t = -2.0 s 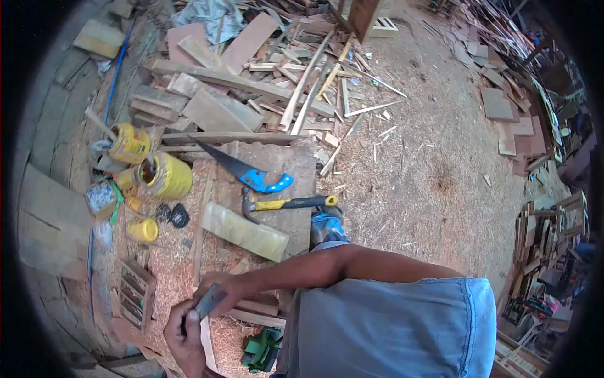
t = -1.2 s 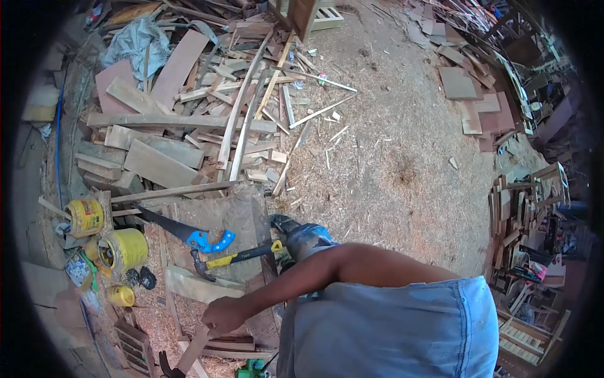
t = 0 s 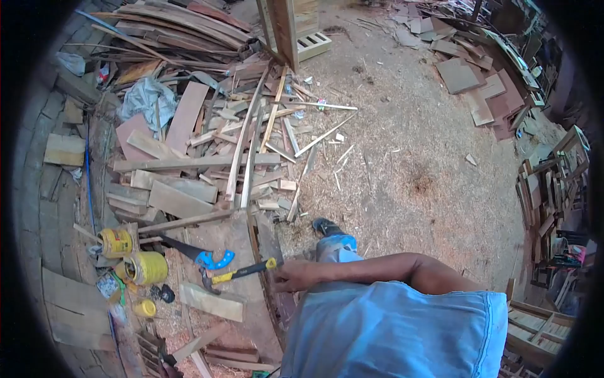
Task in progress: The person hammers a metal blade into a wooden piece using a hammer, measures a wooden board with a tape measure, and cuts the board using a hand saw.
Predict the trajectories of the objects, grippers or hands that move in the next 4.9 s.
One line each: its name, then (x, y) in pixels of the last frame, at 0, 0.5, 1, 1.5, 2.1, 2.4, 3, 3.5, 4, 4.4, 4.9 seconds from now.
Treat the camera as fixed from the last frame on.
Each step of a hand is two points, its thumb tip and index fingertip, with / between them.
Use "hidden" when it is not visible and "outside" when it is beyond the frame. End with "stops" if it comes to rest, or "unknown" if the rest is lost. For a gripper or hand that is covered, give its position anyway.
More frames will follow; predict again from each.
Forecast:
claw hammer with wooden handle: (193, 346) (196, 336) (196, 354) (185, 358) (176, 373) (172, 364) (168, 363) (168, 360) (165, 363) (160, 358) (160, 365)
wooden compartment tray of nails: (151, 353) (151, 353) (151, 353) (151, 353) (151, 353) (154, 357) (172, 350) stops
left hand: (156, 356)/(159, 352) (151, 341)/(154, 340) outside/(180, 377) (168, 377)/(175, 374) (157, 367)/(158, 362) (161, 346)/(158, 346) (186, 342)/(182, 341) (167, 349)/(162, 346) (171, 335)/(165, 330) (163, 341)/(159, 339) (151, 372)/(149, 368)
right hand: (273, 291)/(282, 285) (277, 213)/(286, 213) (280, 222)/(286, 219) (232, 279)/(235, 275) (183, 375)/(168, 367) (176, 370)/(169, 358) (170, 368)/(163, 357) (170, 368)/(166, 353) (169, 369)/(163, 357) (165, 362)/(158, 351) (169, 366)/(160, 357)

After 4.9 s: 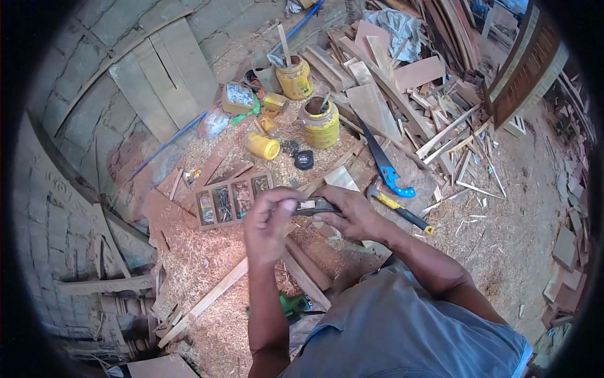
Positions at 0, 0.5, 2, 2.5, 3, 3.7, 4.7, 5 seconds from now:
claw hammer with wooden handle: (311, 207) (328, 212) (336, 229) (332, 230) (331, 224) (328, 219) stops
claw hammer with yellow and black handle: (396, 207) (396, 207) (380, 202) (411, 179) (372, 212) (376, 201) (420, 188) (399, 198)
left hand: (289, 202)/(291, 194) (316, 206)/(319, 202) (328, 224)/(323, 221) (340, 236)/(305, 196) (339, 230)/(299, 191) (334, 221)/(293, 182) (335, 224)/(292, 186) (337, 224)/(291, 184)
right hand: (317, 219)/(315, 199) (325, 225)/(321, 201) (402, 229)/(379, 197) (422, 222)/(422, 180) (389, 235)/(372, 206) (400, 220)/(389, 187) (411, 216)/(412, 189) (390, 225)/(379, 198)

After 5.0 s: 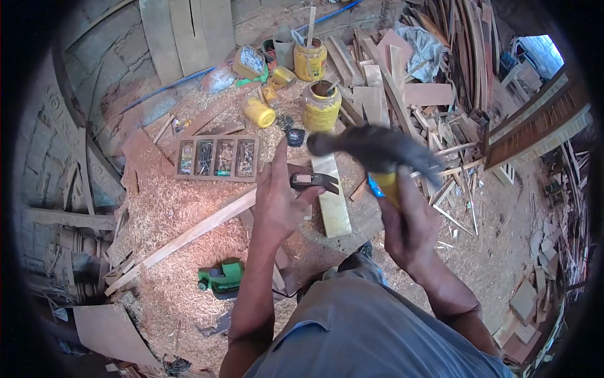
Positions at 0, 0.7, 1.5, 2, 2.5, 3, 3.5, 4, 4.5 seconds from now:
claw hammer with wooden handle: (310, 184) (318, 182) (306, 194) (302, 184) (313, 183) (322, 186) (322, 186) (318, 176) (312, 170)
claw hammer with yellow and black handle: (385, 180) (344, 174) (346, 174) (342, 168) (342, 174) (342, 174) (368, 177) (358, 167) (368, 156)
left hand: (316, 194)/(282, 141) (312, 176)/(287, 137) (249, 155)/(248, 151) (239, 147)/(238, 143) (293, 179)/(295, 169) (312, 179)/(315, 176) (308, 175)/(309, 170) (315, 188)/(290, 136) (314, 176)/(281, 125)
right hand: (371, 202)/(369, 168) (328, 184)/(331, 185) (333, 187)/(336, 188) (330, 179)/(334, 184) (330, 182)/(336, 187) (331, 182)/(337, 186) (376, 200)/(374, 159) (375, 196)/(364, 152) (379, 181)/(374, 142)

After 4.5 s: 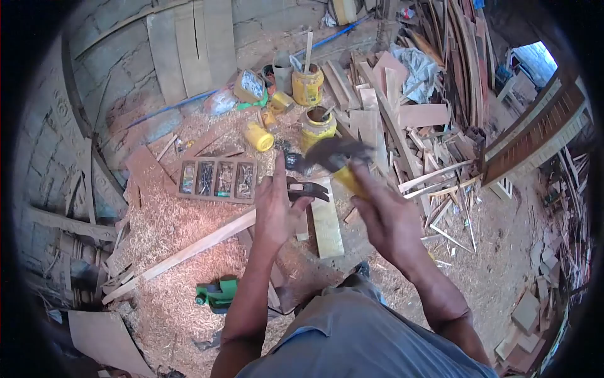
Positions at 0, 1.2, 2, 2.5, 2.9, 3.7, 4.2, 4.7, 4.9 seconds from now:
claw hammer with wooden handle: (303, 194) (304, 196) (304, 197) (306, 211) (304, 210) (301, 200) (317, 204) (326, 201) (323, 201)
claw hammer with yellow and black handle: (351, 180) (392, 179) (345, 194) (343, 191) (342, 191) (339, 185) (341, 189) (354, 186) (363, 189)
left hand: (305, 199)/(275, 152) (310, 203)/(276, 154) (308, 204)/(274, 157) (281, 186)/(272, 167) (250, 180)/(247, 175) (240, 159)/(240, 152) (307, 193)/(309, 190) (314, 194)/(317, 190) (313, 196)/(316, 190)
right hand: (362, 203)/(356, 167) (371, 205)/(381, 169) (358, 212)/(357, 178) (327, 203)/(332, 204) (325, 201)/(331, 202) (323, 193)/(333, 202) (326, 196)/(336, 204) (347, 200)/(358, 177) (369, 216)/(370, 176)

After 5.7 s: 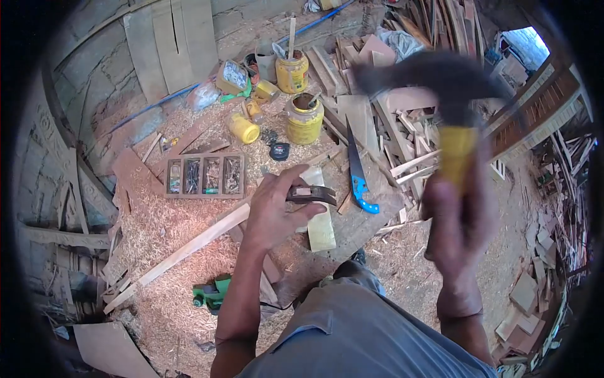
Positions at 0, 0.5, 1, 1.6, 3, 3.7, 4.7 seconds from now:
claw hammer with wooden handle: (308, 197) (302, 194) (301, 192) (302, 190) (297, 190) (289, 184) (302, 189)
claw hammer with yellow and black handle: (456, 144) (496, 144) (370, 188) (423, 174) (326, 179) (322, 178) (335, 187)
left hand: (315, 207)/(305, 171) (309, 207)/(289, 163) (309, 204)/(287, 159) (309, 203)/(286, 156) (232, 175)/(231, 170) (223, 166)/(222, 162) (231, 176)/(231, 171)
right hand: (435, 179)/(468, 121) (431, 182)/(461, 128) (376, 208)/(379, 173) (388, 200)/(400, 161) (310, 193)/(319, 185) (308, 191)/(317, 181) (321, 198)/(329, 192)

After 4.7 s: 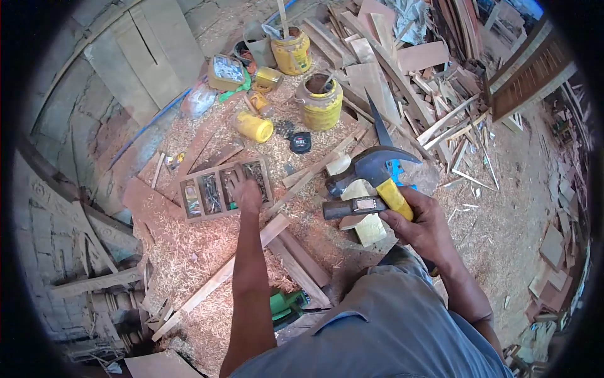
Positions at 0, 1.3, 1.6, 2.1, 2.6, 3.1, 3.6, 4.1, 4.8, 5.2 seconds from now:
claw hammer with wooden handle: (355, 208) (382, 211) (388, 209) (388, 210) (389, 210) (387, 211) (387, 211) (377, 211) (371, 206) (370, 204)
claw hammer with yellow and black handle: (394, 199) (401, 199) (401, 198) (402, 198) (444, 200) (454, 199) (447, 208) (440, 208) (521, 190) (475, 193)
left hand: (254, 185)/(252, 179) (365, 215)/(369, 207) (381, 213)/(381, 207) (382, 209)/(382, 206) (377, 201)/(378, 195) (377, 201)/(375, 195) (381, 208)/(374, 192) (372, 214)/(345, 169) (369, 214)/(335, 170) (369, 210)/(329, 165)
right hand: (381, 217)/(386, 205) (395, 219)/(391, 211) (396, 217)/(392, 211) (397, 219)/(393, 211) (440, 220)/(446, 177) (464, 225)/(459, 188) (454, 234)/(452, 195) (444, 231)/(444, 194) (484, 218)/(503, 179) (465, 220)/(478, 184)

